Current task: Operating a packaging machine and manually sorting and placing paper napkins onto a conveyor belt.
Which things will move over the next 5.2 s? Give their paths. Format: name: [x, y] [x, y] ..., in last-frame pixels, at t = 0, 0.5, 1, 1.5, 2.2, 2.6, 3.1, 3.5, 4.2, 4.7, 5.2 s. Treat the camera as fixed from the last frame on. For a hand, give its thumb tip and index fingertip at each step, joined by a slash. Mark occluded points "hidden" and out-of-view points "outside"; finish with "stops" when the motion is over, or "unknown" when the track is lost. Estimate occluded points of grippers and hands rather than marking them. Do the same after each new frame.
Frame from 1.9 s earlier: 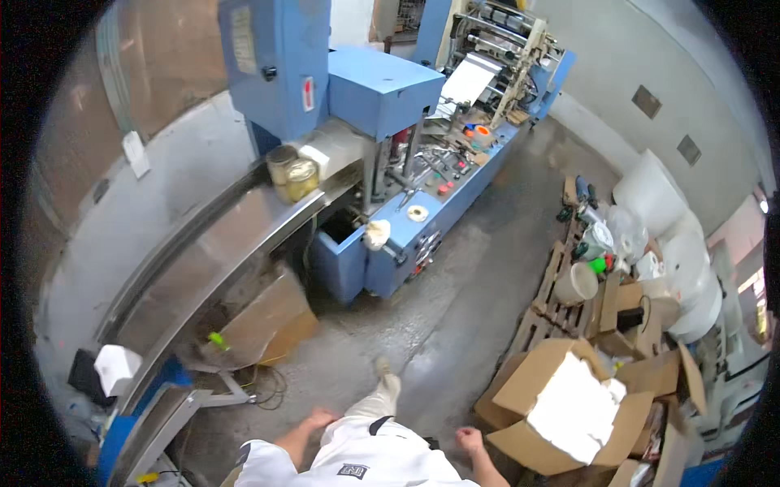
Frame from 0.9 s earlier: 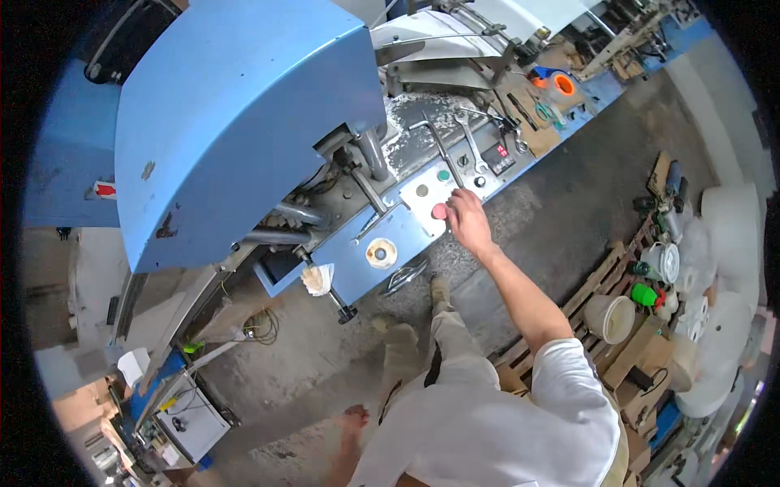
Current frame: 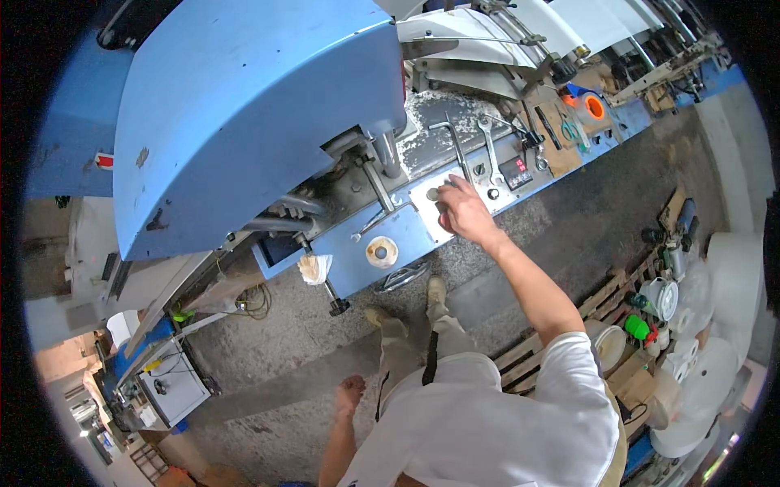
left hand: [361, 378]/[366, 382] [363, 367]/[365, 369] [360, 368]/[364, 373] [361, 357]/[365, 359] [360, 356]/[363, 357] [361, 358]/[364, 359] stops
right hand: [453, 206]/[449, 199] [454, 212]/[452, 201] [492, 198]/[491, 194] [492, 199]/[495, 194] [489, 199]/[495, 192] [489, 198]/[496, 193] [490, 198]/[498, 192] [488, 200]/[498, 192] [496, 197]/[499, 193] stops

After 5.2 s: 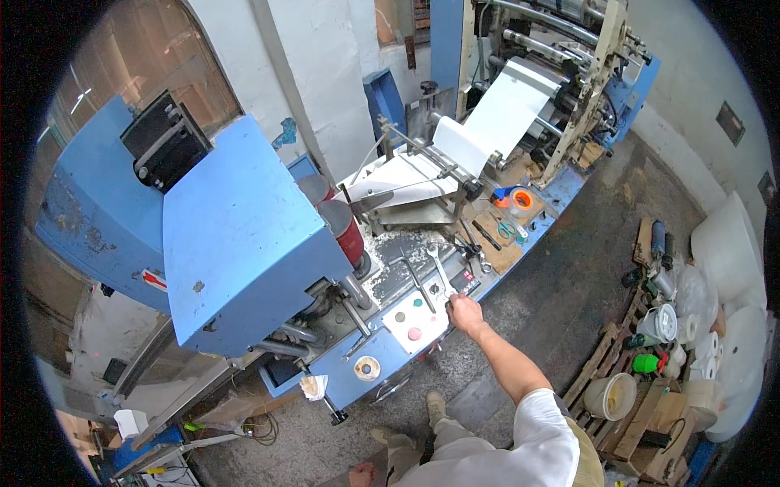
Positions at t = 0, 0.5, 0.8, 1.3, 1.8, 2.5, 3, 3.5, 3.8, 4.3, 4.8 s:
left hand: [371, 469]/[375, 466] [371, 471]/[376, 467] [371, 471]/[374, 467] [370, 466]/[373, 465] [372, 468]/[374, 466] [379, 460]/[378, 461] [388, 406]/[386, 408] [388, 451]/[391, 453] [390, 477]/[393, 472] [395, 461]/[390, 452] [405, 460]/[409, 457]
right hand: [454, 307]/[459, 303] [453, 310]/[456, 302] [455, 310]/[454, 304] [454, 310]/[455, 305] [456, 312]/[458, 302] [462, 326]/[467, 314] [482, 389]/[485, 389] [468, 395]/[468, 398] [454, 391]/[454, 392] [443, 409]/[441, 409] [423, 433]/[426, 428]

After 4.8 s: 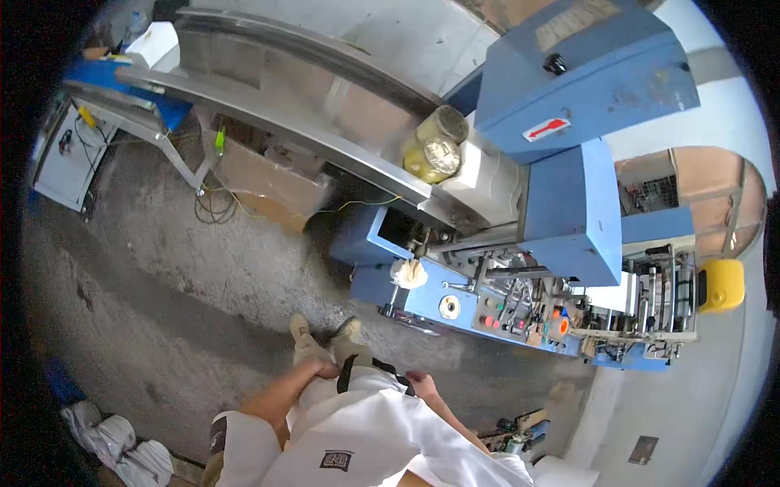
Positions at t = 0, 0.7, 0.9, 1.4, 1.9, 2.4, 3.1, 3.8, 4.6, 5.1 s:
left hand: [346, 374]/[342, 373] [351, 373]/[346, 369] [345, 379]/[344, 374] [337, 367]/[333, 365] [301, 387]/[291, 383] [280, 393]/[272, 392] [229, 365]/[226, 364] [184, 344]/[187, 347] [130, 286]/[132, 281] [104, 69]/[111, 74]
right hand: [410, 376]/[410, 373] [407, 376]/[408, 373] [403, 373]/[404, 370] [400, 369]/[400, 365] [379, 378]/[377, 378] [367, 365]/[366, 363] [319, 352]/[320, 348] [242, 283]/[245, 285] [189, 213]/[193, 214] [165, 49]/[183, 52]

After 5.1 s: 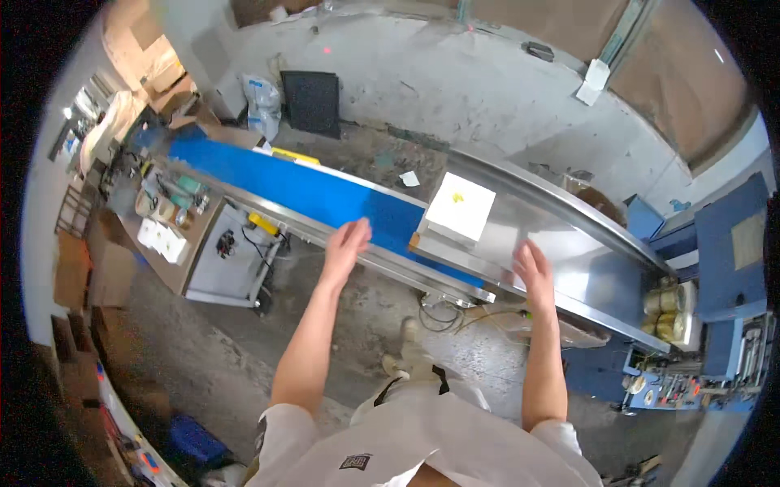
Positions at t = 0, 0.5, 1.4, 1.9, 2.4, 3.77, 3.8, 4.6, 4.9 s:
thick stack of white napkins: [459, 208] [450, 206] [235, 232] [182, 178] [185, 153] [108, 178] [108, 178] hidden hidden
left hand: [367, 227]/[370, 228] [440, 196]/[440, 209] [264, 240]/[268, 230] [226, 286]/[228, 284] [235, 343]/[243, 340] [272, 340]/[278, 340] [278, 339]/[282, 339] [414, 406]/[413, 396] [459, 397]/[451, 391]
right hand: [526, 252]/[526, 244] [460, 215]/[475, 213] [273, 238]/[293, 212] [226, 177]/[238, 169] [205, 155]/[219, 153] [346, 327]/[350, 326] [354, 336]/[358, 335] [477, 471]/[477, 468] outside/[484, 486]

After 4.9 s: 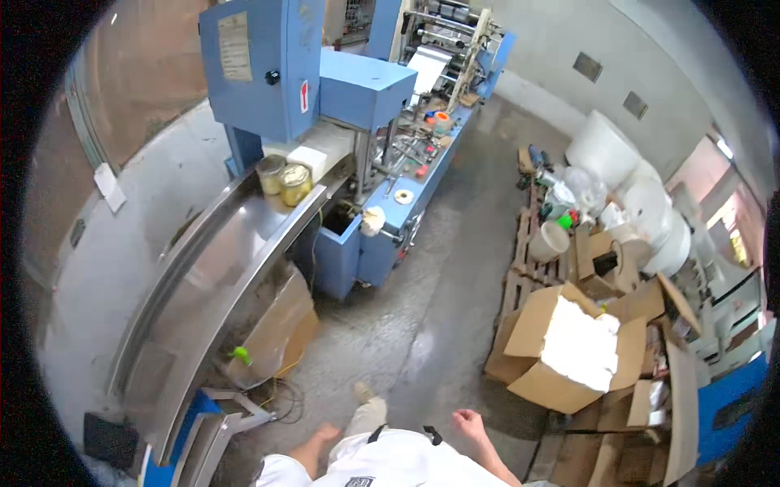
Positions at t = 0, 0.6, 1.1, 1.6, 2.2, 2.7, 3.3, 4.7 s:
left hand: [347, 429]/[344, 433] [337, 359]/[337, 363] [338, 406]/[332, 409] [374, 384]/[369, 391] [395, 373]/[394, 379] [358, 377]/[360, 380] [363, 474]/[339, 455] outside
right hand: [457, 415]/[458, 415] [469, 294]/[471, 300] [431, 168]/[434, 163] [430, 168]/[430, 165] [439, 205]/[440, 206] [412, 295]/[413, 293] [323, 381]/[323, 376] outside

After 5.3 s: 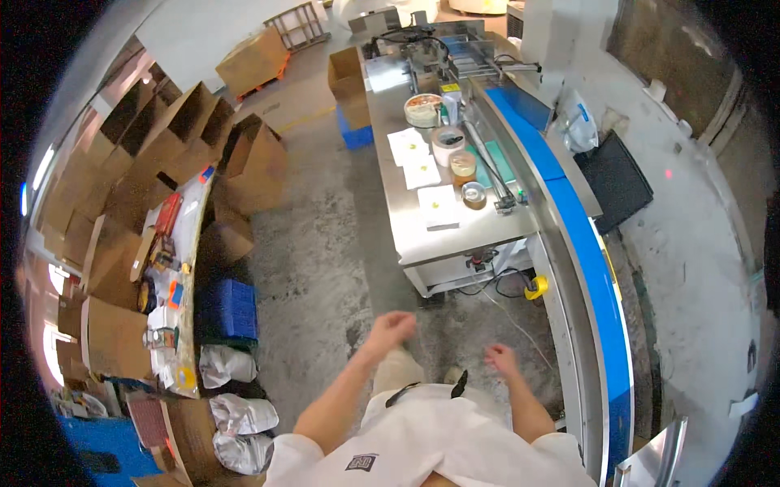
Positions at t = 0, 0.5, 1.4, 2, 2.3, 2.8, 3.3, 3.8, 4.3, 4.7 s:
thin bunch of white napkins with gold logo: [422, 172] [433, 171] [414, 169] [422, 185] [420, 175] [416, 161] [394, 160] [397, 174] [408, 168] [405, 158]
loose pile of white napkins with gold logo: [408, 146] [408, 146] [408, 146] [418, 153] [417, 167] [407, 163] [412, 173] [412, 173] [416, 174] [407, 150]
left hand: [415, 321]/[417, 319] [431, 187]/[420, 187] [403, 148]/[403, 155] [414, 141]/[407, 142] [409, 164]/[400, 158] [407, 161]/[408, 167] [397, 174]/[399, 171] [406, 170]/[407, 171] [409, 178]/[411, 180] [405, 157]/[400, 150]
right hand: [492, 349]/[489, 351] [496, 383]/[493, 388] [423, 186]/[429, 188] [429, 202]/[434, 206] [427, 193]/[432, 196] [420, 171]/[425, 175] [399, 179]/[408, 176] [407, 197]/[412, 193] [414, 176]/[421, 178] [413, 178]/[418, 175]

